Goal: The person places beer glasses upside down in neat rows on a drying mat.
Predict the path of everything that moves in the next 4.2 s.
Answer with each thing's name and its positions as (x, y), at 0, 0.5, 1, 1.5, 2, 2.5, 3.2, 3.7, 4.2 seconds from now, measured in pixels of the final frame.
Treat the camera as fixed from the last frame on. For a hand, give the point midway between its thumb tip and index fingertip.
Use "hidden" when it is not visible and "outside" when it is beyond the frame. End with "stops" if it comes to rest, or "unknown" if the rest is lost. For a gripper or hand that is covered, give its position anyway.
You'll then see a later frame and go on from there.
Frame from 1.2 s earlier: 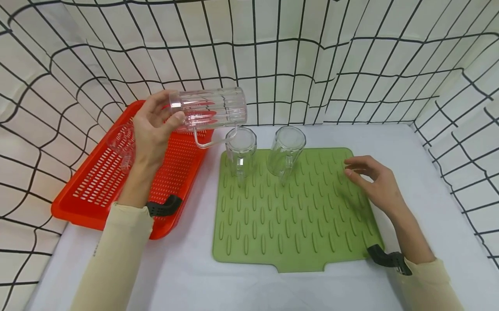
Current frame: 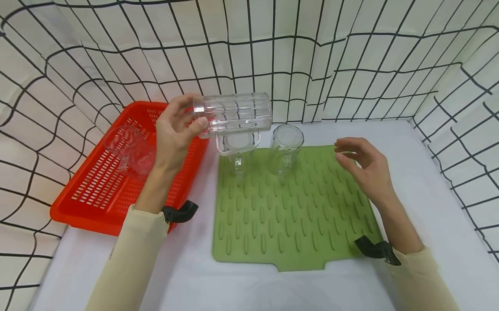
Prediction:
clear beer glass with handle: (233, 114) (245, 119) (260, 125) (274, 133) (282, 136) (286, 138) (298, 133) (317, 129) (334, 128)
left hand: (194, 108) (204, 112) (218, 119) (232, 125) (239, 127) (241, 128) (247, 130) (246, 147) (245, 177)
right hand: (328, 151) (321, 145) (313, 139) (306, 131) (300, 135) (303, 138) (319, 131) (334, 127) (350, 123)

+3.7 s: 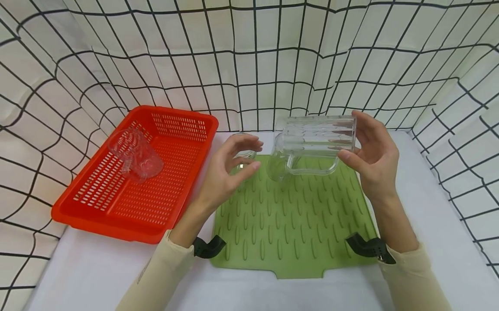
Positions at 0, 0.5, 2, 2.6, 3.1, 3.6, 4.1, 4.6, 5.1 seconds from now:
clear beer glass with handle: (319, 136) (335, 135) (351, 144) (336, 154) (327, 160) stops
left hand: (249, 152) (247, 181) (241, 228) (240, 227) (240, 226) stops
right hand: (335, 134) (351, 131) (358, 136) (330, 145) (317, 150) (314, 150) (314, 148) (317, 146) (325, 151)

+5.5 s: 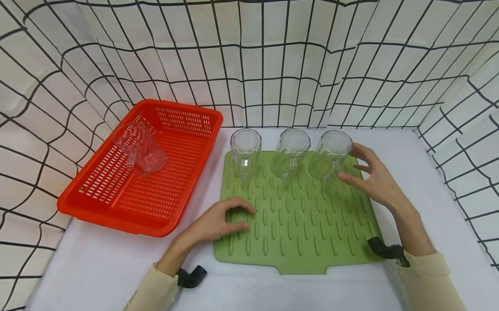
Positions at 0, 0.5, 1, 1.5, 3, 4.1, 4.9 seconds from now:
left hand: (243, 219) (243, 217) (243, 216) (243, 215) (204, 158) (170, 130) (153, 122)
right hand: (333, 160) (337, 171) (335, 179) (334, 193) (331, 201) stops

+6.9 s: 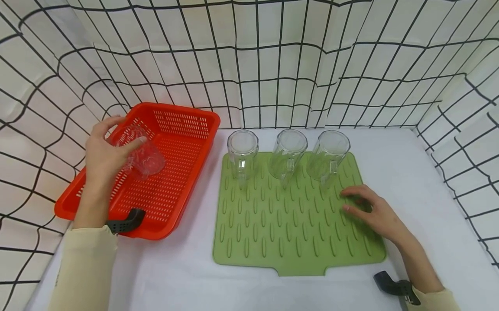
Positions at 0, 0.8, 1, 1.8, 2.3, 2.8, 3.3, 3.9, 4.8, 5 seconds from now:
clear beer glass with handle: (141, 151) (140, 151) (140, 151) (141, 148) (148, 137) (148, 131) (151, 130) (160, 128) (160, 132) (163, 133)

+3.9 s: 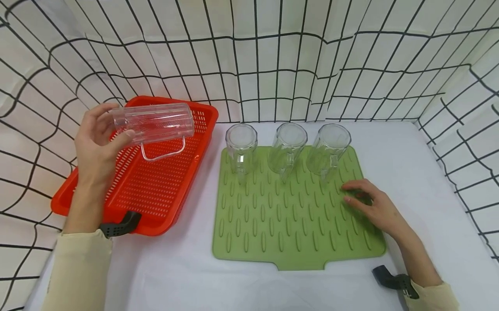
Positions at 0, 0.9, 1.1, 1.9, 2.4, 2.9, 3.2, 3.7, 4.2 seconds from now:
clear beer glass with handle: (154, 123) (154, 126) (157, 128) (166, 131) (175, 133) (188, 138) (195, 140) (207, 142) (217, 144)
left hand: (117, 118) (114, 121) (117, 122) (126, 124) (136, 126) (147, 130) (156, 132) (168, 134) (180, 137)
right hand: (332, 193) (332, 194) (332, 193) (332, 194) (334, 191) (334, 191) (333, 190) (328, 186) (319, 181)

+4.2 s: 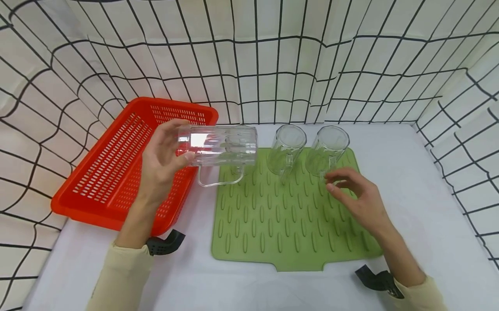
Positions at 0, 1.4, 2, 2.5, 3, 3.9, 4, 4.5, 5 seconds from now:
clear beer glass with handle: (218, 145) (251, 161) (255, 166) (255, 170) (257, 169) (258, 172) (258, 172) (256, 175) (257, 182)
left hand: (181, 138) (213, 152) (218, 157) (218, 160) (219, 163) (219, 175) (217, 177) (212, 192) (214, 205)
right hand: (318, 182) (277, 170) (275, 169) (274, 173) (275, 171) (265, 165) (264, 165) (260, 168) (254, 174)

